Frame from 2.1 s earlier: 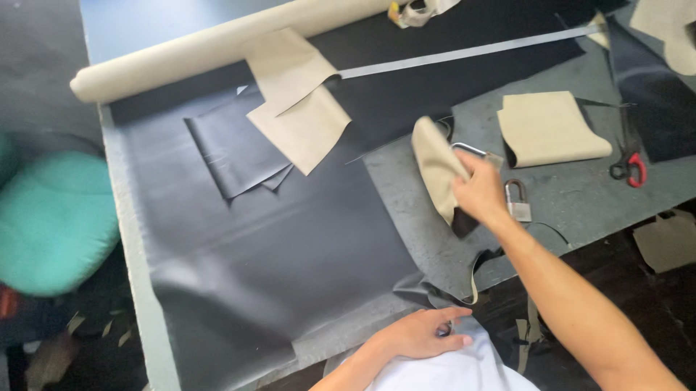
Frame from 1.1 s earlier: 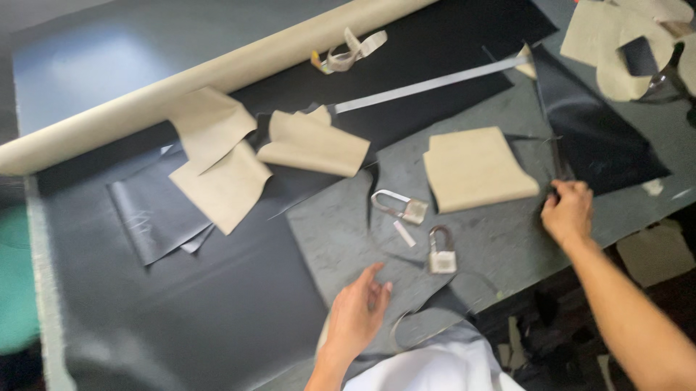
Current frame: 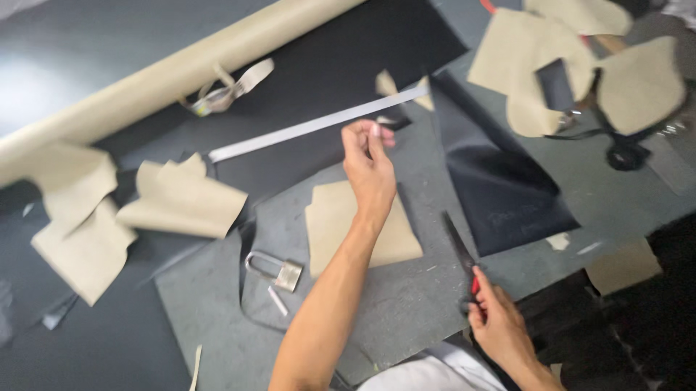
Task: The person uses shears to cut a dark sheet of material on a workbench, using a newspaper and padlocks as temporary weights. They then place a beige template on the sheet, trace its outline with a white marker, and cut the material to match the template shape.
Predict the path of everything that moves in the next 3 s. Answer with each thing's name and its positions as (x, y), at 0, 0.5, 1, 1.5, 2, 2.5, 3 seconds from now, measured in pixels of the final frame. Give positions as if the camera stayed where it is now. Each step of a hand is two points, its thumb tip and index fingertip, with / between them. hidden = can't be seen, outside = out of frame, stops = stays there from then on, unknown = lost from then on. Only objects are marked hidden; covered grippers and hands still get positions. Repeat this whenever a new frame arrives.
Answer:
red and black handled shears: (468, 266) (397, 220) (249, 265) outside outside outside outside
long curled beige and black scrap strip: (197, 367) (197, 367) (197, 367) outside outside outside outside
left hand: (374, 130)/(376, 129) outside (245, 362)/(238, 363) outside outside outside outside
right hand: (470, 307)/(481, 269) (427, 258)/(408, 230) (310, 238)/(306, 225) (277, 351)/(272, 332) outside outside outside

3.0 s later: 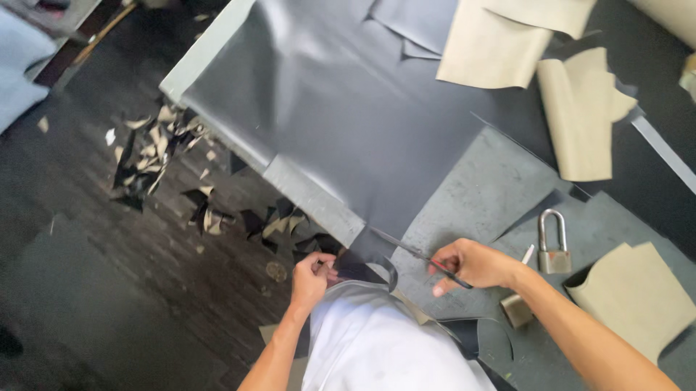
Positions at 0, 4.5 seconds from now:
red and black handled shears: (422, 256) (556, 315)
left hand: (329, 262)/(333, 258) (332, 248)/(332, 230)
right hand: (434, 295)/(435, 279) outside

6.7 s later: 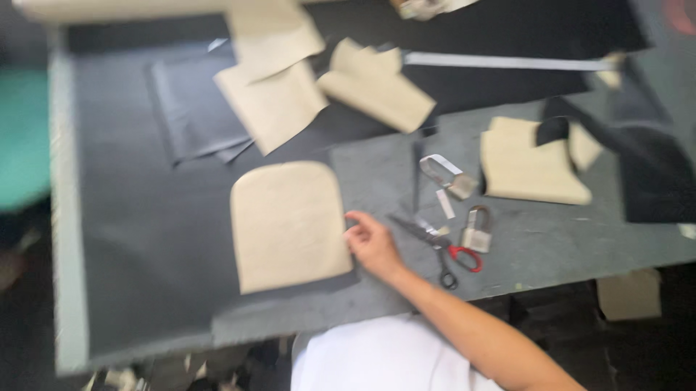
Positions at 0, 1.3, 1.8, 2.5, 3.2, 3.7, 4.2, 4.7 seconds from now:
padlock with dark rusty shackle: (476, 231) (499, 226) (501, 225) (341, 240) (274, 282) stops
padlock with long shiny shackle: (450, 177) (450, 177) (450, 177) (450, 177) (473, 172) (358, 193) (284, 219) (284, 219)
beige rounded template: (290, 226) (320, 224) stops
white marker stick: (445, 203) (445, 203) (445, 203) (445, 203) (445, 203) (358, 214) (304, 233) (295, 238)
left hand: (102, 375)/(89, 371) (276, 269)/(266, 230) (279, 268)/(269, 231) (284, 270)/(275, 233) (290, 267)/(279, 228) (311, 262)/(296, 232) (308, 239)/(292, 214) (303, 237)/(285, 227)
right hand: (348, 234)/(347, 216) (489, 232)/(494, 222) (493, 245)/(499, 219) (365, 261)/(351, 239) (473, 184)/(481, 160) (371, 210)/(377, 178) (334, 246)/(330, 215) (368, 237)/(366, 225)

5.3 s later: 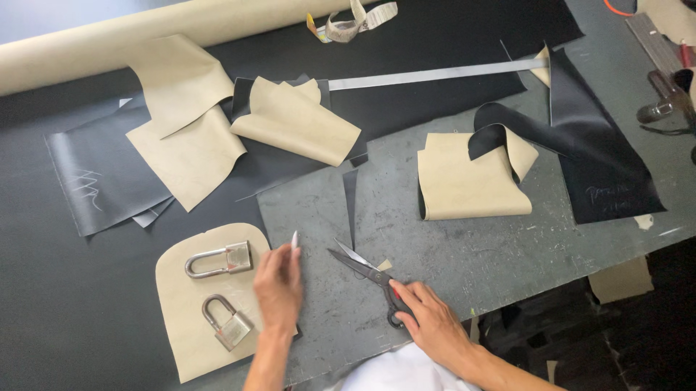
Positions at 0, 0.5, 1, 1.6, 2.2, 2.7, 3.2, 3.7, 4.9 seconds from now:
red and black handled shears: (383, 279) (344, 324) (303, 364) (292, 365) (289, 365) (267, 378) outside outside outside
white marker stick: (295, 241) (345, 203) stops
left hand: (297, 251)/(289, 241) (280, 370)/(288, 356) (261, 382)/(279, 370) (266, 378)/(278, 373) (266, 379)/(278, 374) (267, 379)/(279, 374) (269, 380)/(280, 375) (270, 381)/(278, 376) (278, 389)/(284, 378)
right hand: (399, 315)/(393, 281) (394, 348)/(372, 324) (370, 367)/(360, 349) (358, 369)/(347, 345) (350, 373)/(347, 347) (332, 384)/(330, 356) outside/(309, 367) outside/(287, 377) outside

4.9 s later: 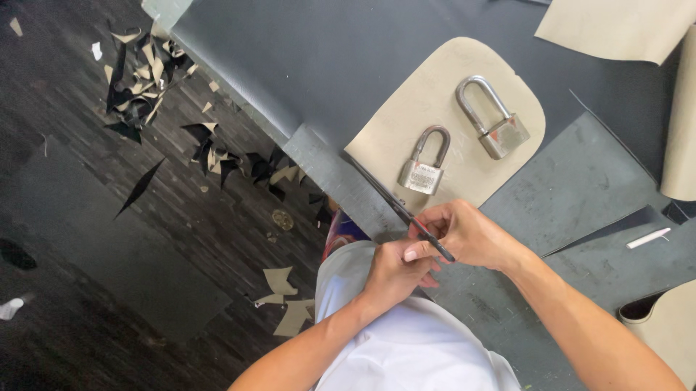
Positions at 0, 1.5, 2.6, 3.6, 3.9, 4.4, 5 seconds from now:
red and black handled shears: (400, 209) (424, 316) (425, 306) (439, 299) (444, 292) (454, 288) (468, 273)
left hand: (430, 257)/(439, 257) (479, 257)/(517, 248) (471, 256)/(515, 247) (478, 255)/(518, 245) (482, 255)/(517, 244) (521, 231)/(565, 218) (502, 224)/(568, 204)
right hand: (404, 255)/(418, 247) (390, 340)/(392, 328) (392, 316)/(398, 314) (405, 307)/(413, 309) (407, 304)/(416, 305) (416, 300)/(424, 299) (429, 287)/(435, 289)

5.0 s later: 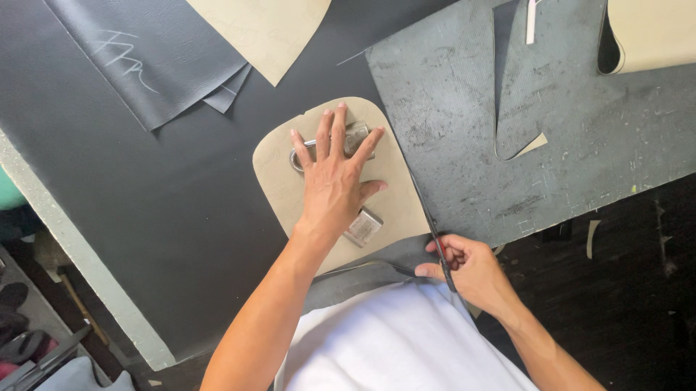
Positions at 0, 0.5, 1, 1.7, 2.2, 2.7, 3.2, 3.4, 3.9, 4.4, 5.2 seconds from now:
red and black handled shears: (431, 223) (427, 214) (422, 203) (421, 201) (418, 194) (416, 193) (421, 184) (424, 179) (431, 164) (441, 137) (442, 105)
left hand: (383, 189)/(382, 130) (382, 190)/(380, 130) (380, 188)/(377, 129) (380, 190)/(375, 127) (379, 190)/(372, 124) (378, 194)/(370, 122) (380, 195)/(358, 116) (380, 194)/(357, 115) (386, 182)/(359, 114) (387, 176)/(353, 112) (398, 172)/(340, 113)
right hand: (421, 274)/(431, 260) (413, 262)/(430, 255) (410, 249)/(424, 245) (407, 248)/(419, 240) (405, 240)/(421, 233) (406, 239)/(420, 236) (413, 230)/(424, 219) (420, 226)/(429, 213) (441, 209)/(447, 194) (466, 183)/(466, 165) (474, 138)/(474, 121)

